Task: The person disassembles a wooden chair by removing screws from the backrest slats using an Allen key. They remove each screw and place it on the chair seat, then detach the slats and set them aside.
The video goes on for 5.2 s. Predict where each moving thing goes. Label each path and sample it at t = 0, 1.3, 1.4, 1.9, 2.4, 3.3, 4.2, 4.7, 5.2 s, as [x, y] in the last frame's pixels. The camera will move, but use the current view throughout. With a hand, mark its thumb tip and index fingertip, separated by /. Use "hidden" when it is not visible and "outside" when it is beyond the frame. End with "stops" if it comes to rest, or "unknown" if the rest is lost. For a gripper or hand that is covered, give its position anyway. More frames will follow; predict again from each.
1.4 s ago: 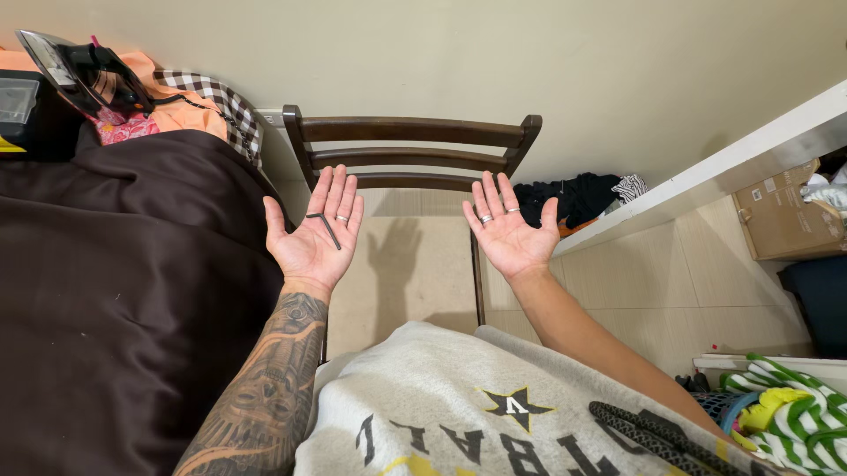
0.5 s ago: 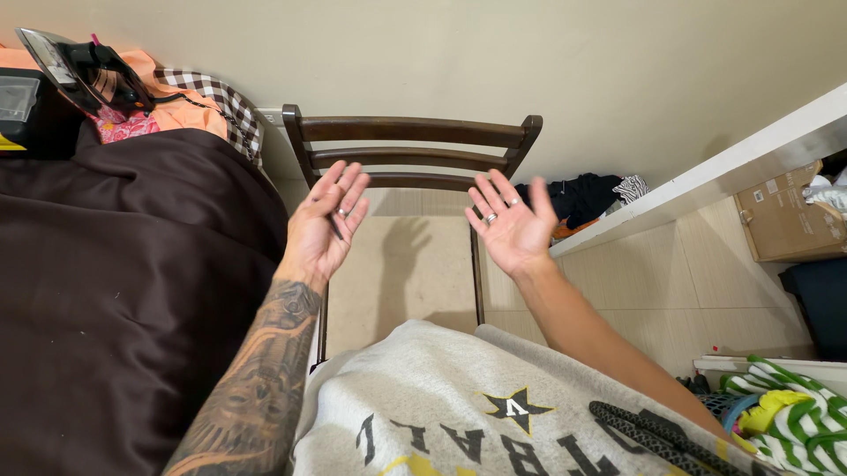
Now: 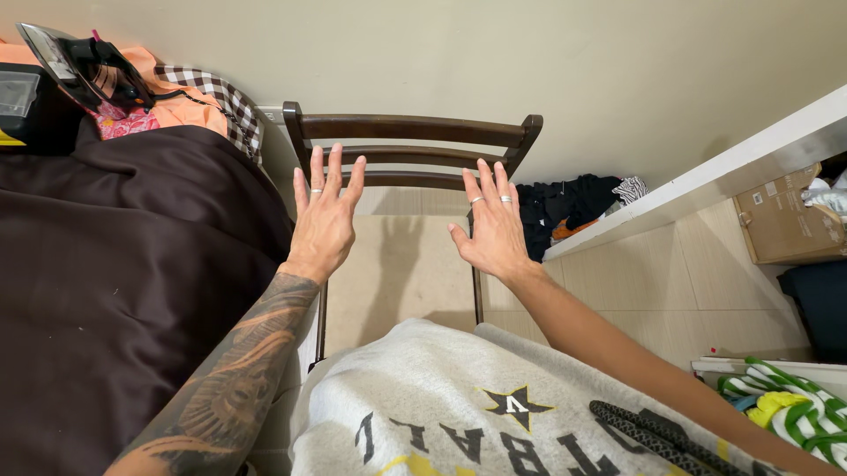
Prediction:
black Allen key: hidden [425, 242] [429, 239] [534, 186] [510, 165] [507, 173] [501, 135] [494, 159] [498, 136]
left hand: [335, 211]/[360, 158] [413, 193]/[432, 185] [421, 193]/[438, 188] [301, 122]/[233, 102] [303, 128]/[237, 120] [294, 139]/[221, 128] [448, 152]/[469, 159] [443, 147]/[468, 153] [447, 143]/[472, 152]
right hand: [452, 227]/[468, 171] [421, 224]/[419, 219] [427, 221]/[424, 221] [540, 165]/[536, 167] [514, 154]/[511, 154] [505, 159]/[502, 158] [498, 136]/[496, 136] [498, 154]/[491, 159] [504, 144]/[498, 143]

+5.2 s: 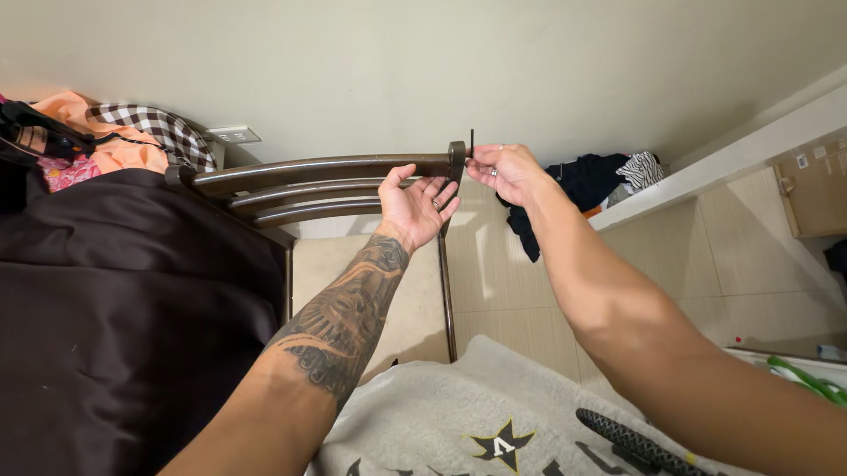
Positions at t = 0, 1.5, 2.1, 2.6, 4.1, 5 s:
black Allen key: [471, 145] [467, 162] [470, 168] [489, 168] [480, 176] [482, 179]
left hand: [411, 165]/[443, 167] [412, 170]/[440, 168] [412, 171]/[441, 172] [445, 181]/[438, 183] [477, 154]/[470, 173] [476, 159]/[474, 166]
right hand: [478, 153]/[472, 153] [465, 166]/[462, 162] [469, 158]/[467, 163] [508, 151]/[498, 155] [492, 170]/[486, 160] [496, 173]/[494, 163]

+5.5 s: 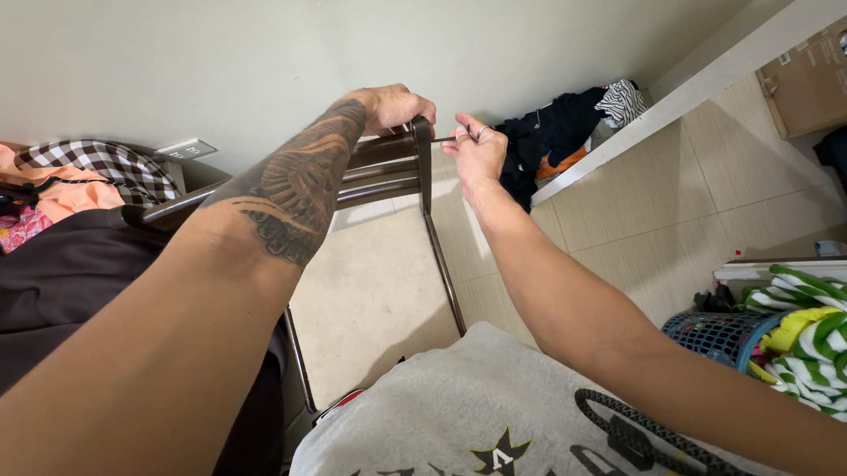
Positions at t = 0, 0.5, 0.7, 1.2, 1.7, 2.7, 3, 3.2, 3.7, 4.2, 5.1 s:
left hand: [432, 117]/[433, 134] [433, 125]/[431, 140] [428, 126]/[426, 139] [432, 127]/[430, 138] [434, 116]/[428, 132] [440, 142]/[436, 140] [436, 138]/[435, 142] [439, 139]/[437, 143] [435, 149]/[433, 153] [432, 153]/[432, 142] [434, 150]/[449, 136]
right hand: [460, 126]/[456, 116] [455, 124]/[450, 114] [455, 125]/[451, 118] [451, 127]/[452, 137] [457, 126]/[452, 130] [457, 127]/[461, 123] [452, 128]/[458, 124] [455, 134]/[460, 132] [454, 139]/[458, 143] [462, 133]/[457, 128] [461, 128]/[463, 129]

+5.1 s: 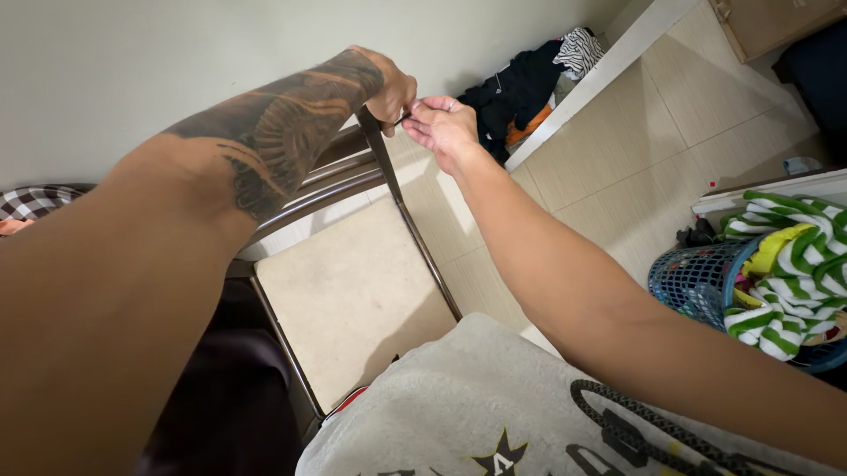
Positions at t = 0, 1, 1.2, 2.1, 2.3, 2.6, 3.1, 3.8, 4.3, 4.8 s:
black Allen key: [404, 118] [404, 121] [403, 117] [407, 123] [411, 115] [418, 109] [412, 112] [418, 116] [450, 109] [408, 178]
black screw: hidden hidden hidden hidden hidden [398, 118] [392, 122] [392, 125] [424, 139] [360, 248]
left hand: [386, 138]/[401, 116] [383, 121]/[405, 108] [383, 124]/[401, 106] [385, 129]/[385, 129] [393, 129]/[391, 133] [398, 116]/[400, 124] [392, 133]/[399, 130] [397, 122]/[398, 128] [430, 130]/[436, 133] [358, 239]/[366, 240]
right hand: [414, 105]/[416, 105] [416, 108]/[419, 105] [410, 103]/[416, 107] [415, 99]/[418, 109] [420, 98]/[415, 99] [430, 91]/[428, 92] [424, 94]/[431, 99] [439, 100]/[431, 99] [469, 82]/[473, 100] [424, 168]/[416, 173]

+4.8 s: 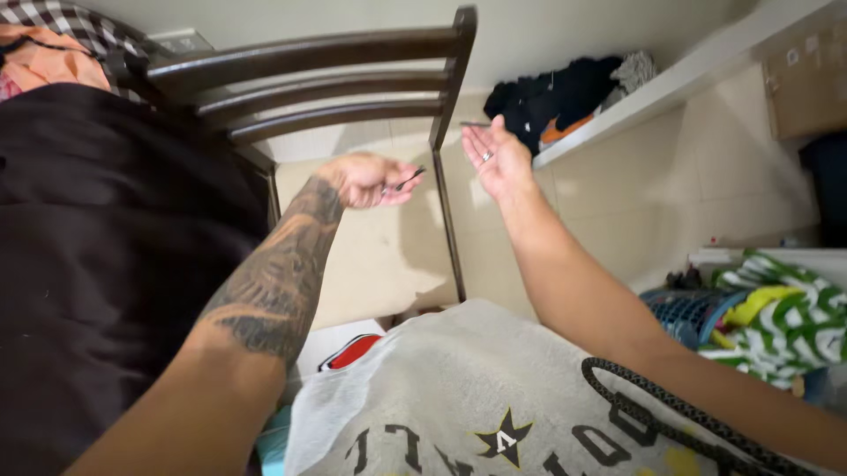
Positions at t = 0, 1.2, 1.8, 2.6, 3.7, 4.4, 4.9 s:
black Allen key: [476, 124] [461, 125] [425, 142] [434, 144] [441, 131] [444, 140] [429, 121]
black screw: [409, 178] hidden [334, 244] stops
left hand: [409, 170]/[416, 173] [338, 173]/[342, 192] [427, 122]/[417, 125] [431, 126]/[428, 134] [436, 93]/[425, 107] [429, 94]/[420, 110] [429, 86]/[420, 103]
right hand: [496, 119]/[486, 122] [455, 115]/[457, 116] [430, 143]/[430, 141] [435, 139]/[432, 139] [443, 121]/[440, 124] [440, 123]/[435, 125] [433, 117]/[431, 121]

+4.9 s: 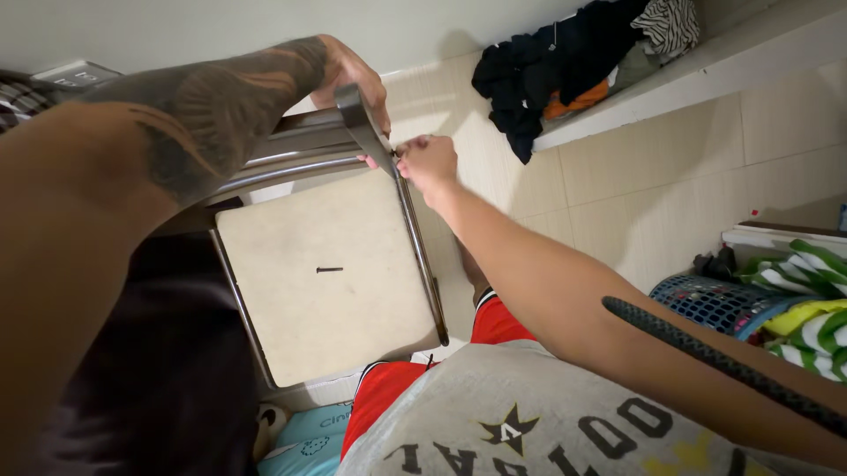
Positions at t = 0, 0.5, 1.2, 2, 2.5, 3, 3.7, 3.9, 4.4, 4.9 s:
black Allen key: [400, 155] [398, 159] [391, 169] [380, 161] [373, 156] [371, 138] [384, 190] [378, 186] [386, 200] [378, 182]
left hand: [391, 130]/[384, 144] [378, 136]/[376, 152] [357, 214]/[364, 213] [328, 144]/[352, 150] [324, 146]/[352, 159] [331, 152]/[354, 156] [335, 174]/[353, 176] stops
right hand: [404, 150]/[402, 154] [401, 175]/[399, 155] [377, 148]/[387, 149] [362, 151]/[359, 170] [377, 164]/[375, 164] [373, 149]/[374, 130] [381, 184]/[384, 184] [381, 180]/[382, 184] [381, 182]/[378, 174] [376, 174]/[378, 168]

